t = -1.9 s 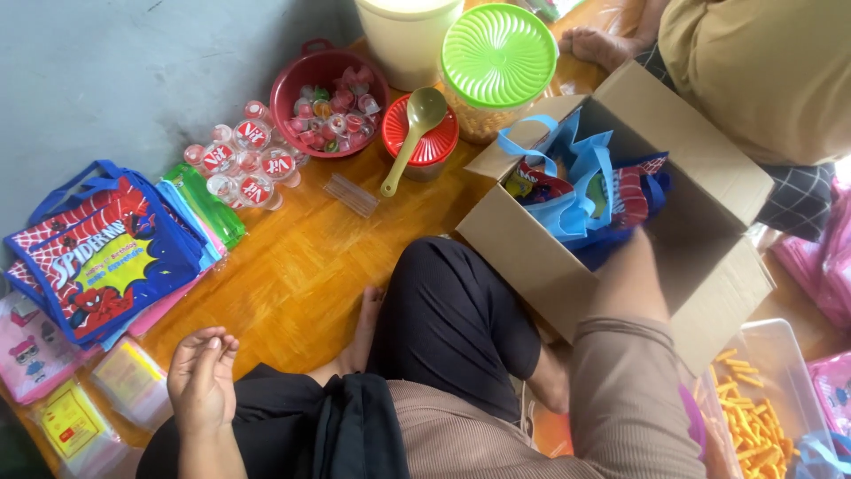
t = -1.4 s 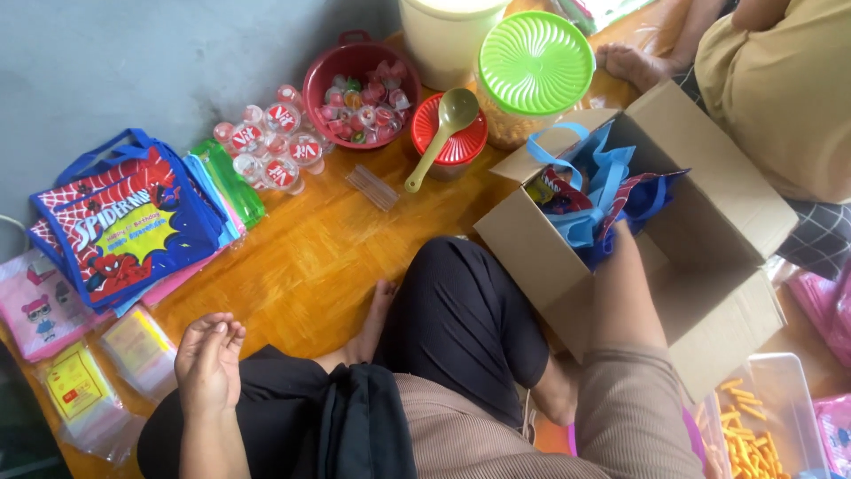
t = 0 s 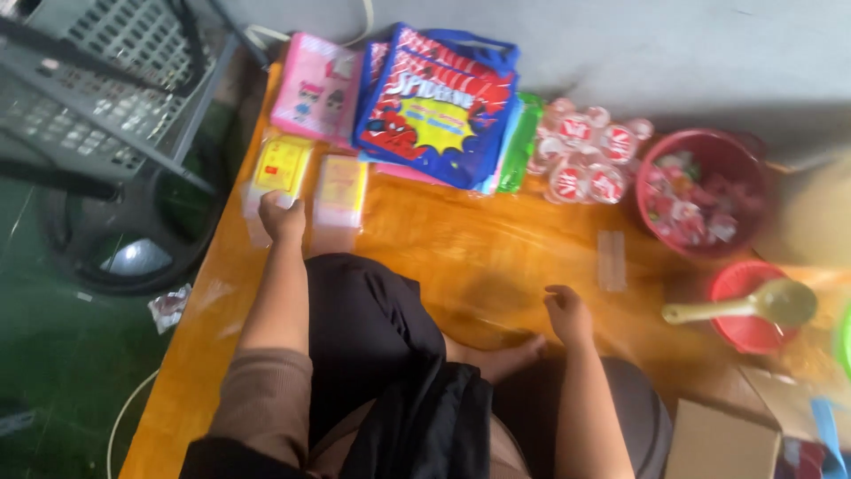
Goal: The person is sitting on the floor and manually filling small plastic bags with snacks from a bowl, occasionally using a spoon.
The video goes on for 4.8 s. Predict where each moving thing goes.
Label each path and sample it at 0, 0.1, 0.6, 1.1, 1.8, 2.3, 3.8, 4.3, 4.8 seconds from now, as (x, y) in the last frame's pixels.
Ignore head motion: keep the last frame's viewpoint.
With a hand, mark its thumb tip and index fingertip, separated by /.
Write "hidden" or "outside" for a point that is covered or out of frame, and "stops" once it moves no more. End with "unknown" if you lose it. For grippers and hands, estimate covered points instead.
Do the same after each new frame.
cream plastic snack tub: (818, 213) (818, 213) (818, 213) (818, 213) outside (582, 252) (495, 307) (498, 311) (501, 316)
round cream tub lid: outside outside outside outside outside (592, 247) (502, 302) (546, 381) (763, 458)
small clear zip bag: hidden hidden hidden (284, 217) (272, 205) (299, 231) hidden hidden hidden
left hand: (301, 198)/(280, 189) (286, 213)/(256, 204) (292, 225)/(285, 225) (268, 219)/(274, 210) (270, 213)/(270, 210) (292, 213)/(275, 210) (432, 237)/(460, 240) (441, 249)/(463, 255) (443, 253)/(460, 269)
right hand: (548, 300)/(548, 291) (550, 298)/(549, 289) (557, 292)/(557, 282) outside outside (664, 352)/(650, 328) (434, 213)/(460, 224) (571, 335)/(601, 327) (843, 476)/outside

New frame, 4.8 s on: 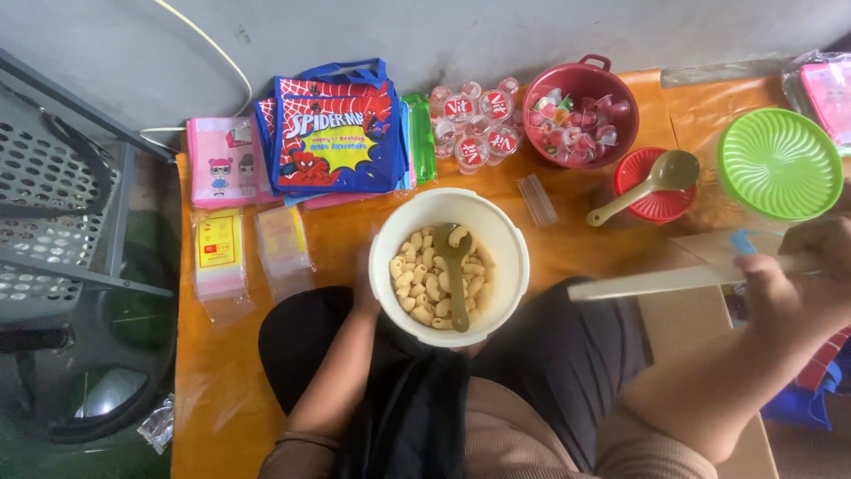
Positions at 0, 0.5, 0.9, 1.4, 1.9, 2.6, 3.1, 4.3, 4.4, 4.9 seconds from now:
cream plastic snack tub: (448, 269) (469, 278) stops
round cream tub lid: (691, 278) (565, 225) (584, 244) stops
small clear zip bag: hidden (298, 242) (359, 236) (429, 244) (447, 243) (450, 262) (447, 279) (432, 303) (436, 307) (415, 293)
dark olive plastic spoon: (455, 269) (455, 269) (455, 269) (455, 269) (455, 269) (455, 269) (455, 269) (487, 249) (501, 243) (486, 275)
left hand: (377, 241)/(399, 249) (312, 259)/(304, 259) (375, 265)/(372, 254) (447, 261)/(442, 263) (440, 258)/(426, 257) (446, 289)/(447, 227) (464, 307)/(462, 261) (456, 328)/(412, 266) (459, 329)/(417, 267) (437, 317)/(412, 255)
right hand: (733, 252)/(784, 258) (568, 244)/(598, 259) (541, 246)/(548, 241) (448, 256)/(447, 252) (475, 238)/(474, 237) (472, 272)/(461, 250) (451, 302)/(450, 295) (507, 268)/(508, 269) (527, 262)/(523, 252) (516, 268)/(523, 271)

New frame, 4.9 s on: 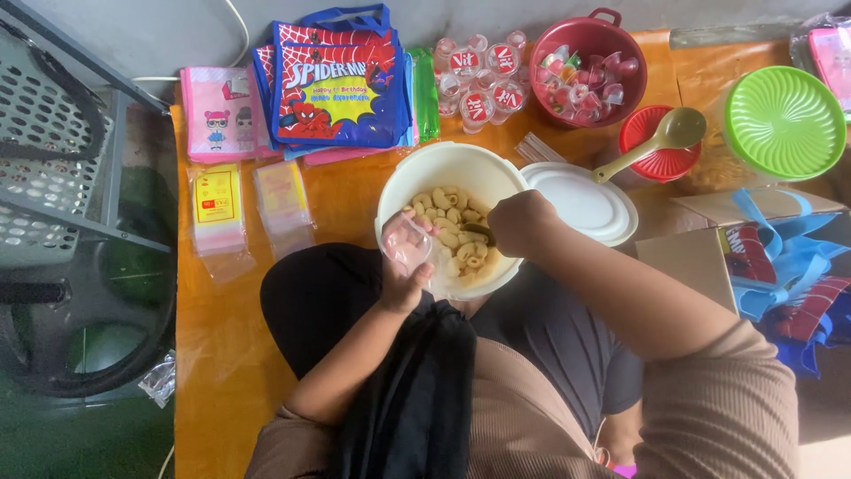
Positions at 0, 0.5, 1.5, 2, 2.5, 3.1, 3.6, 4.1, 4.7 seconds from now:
small clear zip bag: (412, 246) (418, 222) (452, 250) (427, 229) (441, 231) (449, 228) (446, 216) (416, 220) (413, 220)
dark olive plastic spoon: (484, 232) (490, 234) (517, 245) (551, 253) (513, 240) (494, 218) (473, 195) (514, 182) (520, 210)
left hand: (434, 268)/(410, 209) (428, 225)/(423, 173) (470, 267)/(452, 198) (439, 248)/(429, 201) (450, 255)/(448, 205) (451, 254)/(444, 212) (457, 239)/(437, 190) (435, 227)/(409, 183) (435, 222)/(401, 187)
right hand: (514, 230)/(521, 233) (523, 240)/(531, 248) (513, 256)/(516, 248) (551, 255)/(568, 261) (541, 239)/(545, 245) (497, 227)/(496, 224) (528, 223)/(522, 225) (565, 195)/(553, 191) (508, 227)/(509, 229)

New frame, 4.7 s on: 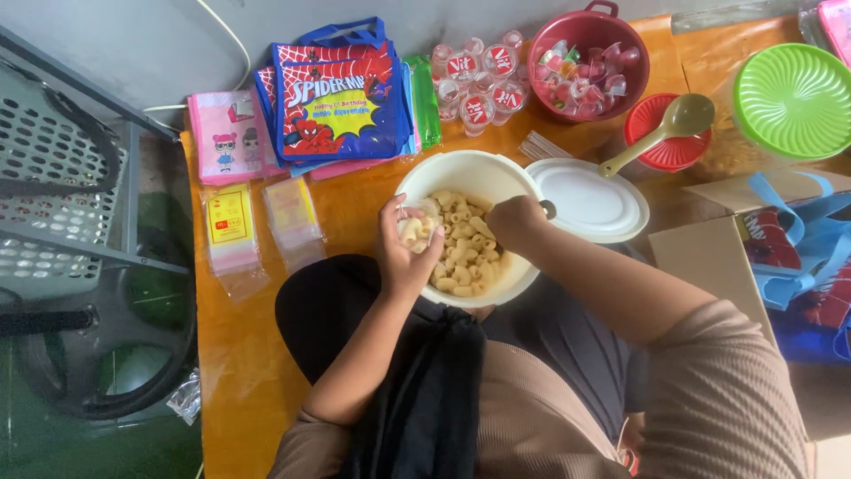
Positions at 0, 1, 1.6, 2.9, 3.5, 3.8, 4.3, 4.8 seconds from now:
small clear zip bag: (418, 229) (430, 238) (433, 219) (442, 213) (410, 225) (437, 236) (471, 234) (451, 224)
dark olive plastic spoon: (524, 213) (513, 234) (522, 222) (493, 171) (497, 198) (534, 213) (536, 234) (535, 240)
left hand: (439, 229)/(403, 197) (425, 227)/(417, 205) (447, 237)/(421, 186) (459, 232)/(440, 202) (444, 234)/(401, 193) (461, 244)/(431, 212) (492, 234)/(482, 226) (463, 223)/(436, 194)
right hand: (515, 226)/(516, 228) (518, 235)/(520, 233) (542, 225)/(547, 222) (546, 181)/(539, 190) (486, 203)/(484, 204) (527, 225)/(531, 229) (510, 255)/(514, 248) (524, 243)/(524, 238)

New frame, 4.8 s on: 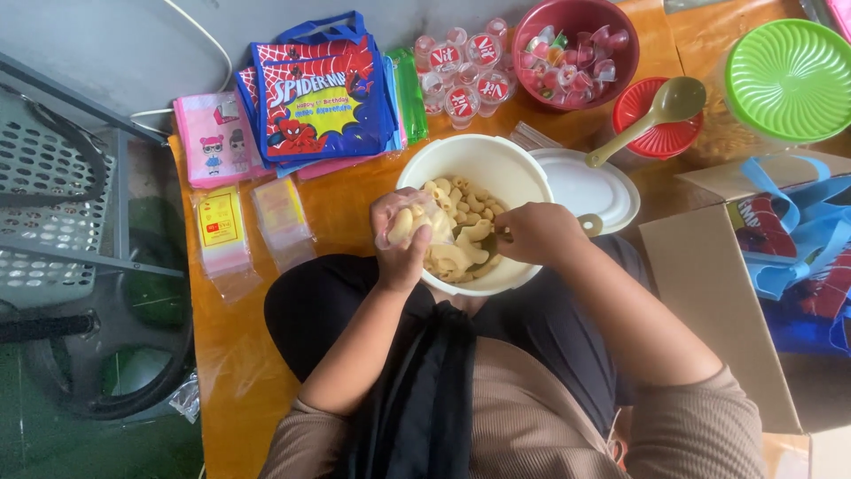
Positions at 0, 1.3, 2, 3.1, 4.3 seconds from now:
small clear zip bag: (423, 228) (440, 211) (436, 211) (439, 216) (460, 214)
dark olive plastic spoon: (519, 237) (461, 185) (535, 195) stops
left hand: (434, 227)/(407, 198) (455, 229)/(427, 198) (454, 234)/(428, 194) (455, 249)/(414, 176) (462, 248)/(449, 219)
right hand: (506, 241)/(507, 235) (492, 212)/(482, 203) (461, 246)/(452, 171) (444, 229)/(445, 191) (485, 196)/(481, 189)

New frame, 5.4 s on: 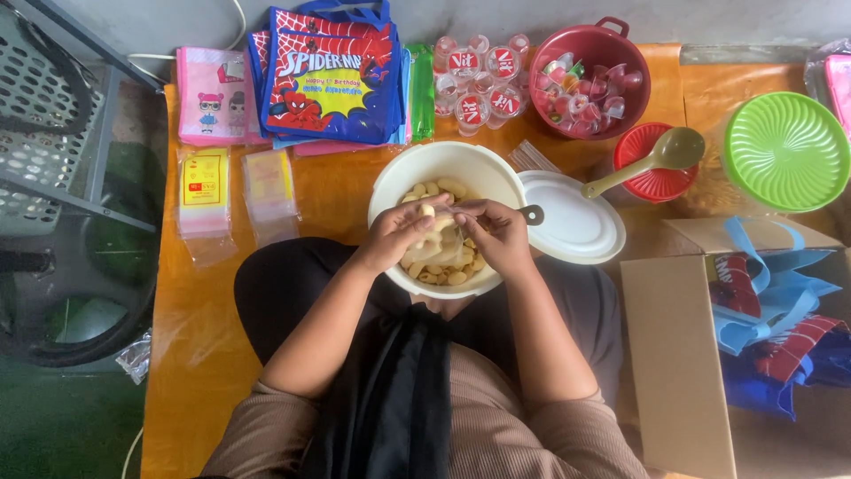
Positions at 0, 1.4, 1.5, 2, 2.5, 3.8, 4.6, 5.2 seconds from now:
left hand: (432, 220)/(443, 197) (434, 211)/(432, 205) (432, 207)/(430, 201) (431, 204)/(432, 198) (423, 206)/(425, 203) (436, 220)/(438, 217) (437, 221)/(438, 215) (411, 205)/(416, 202)

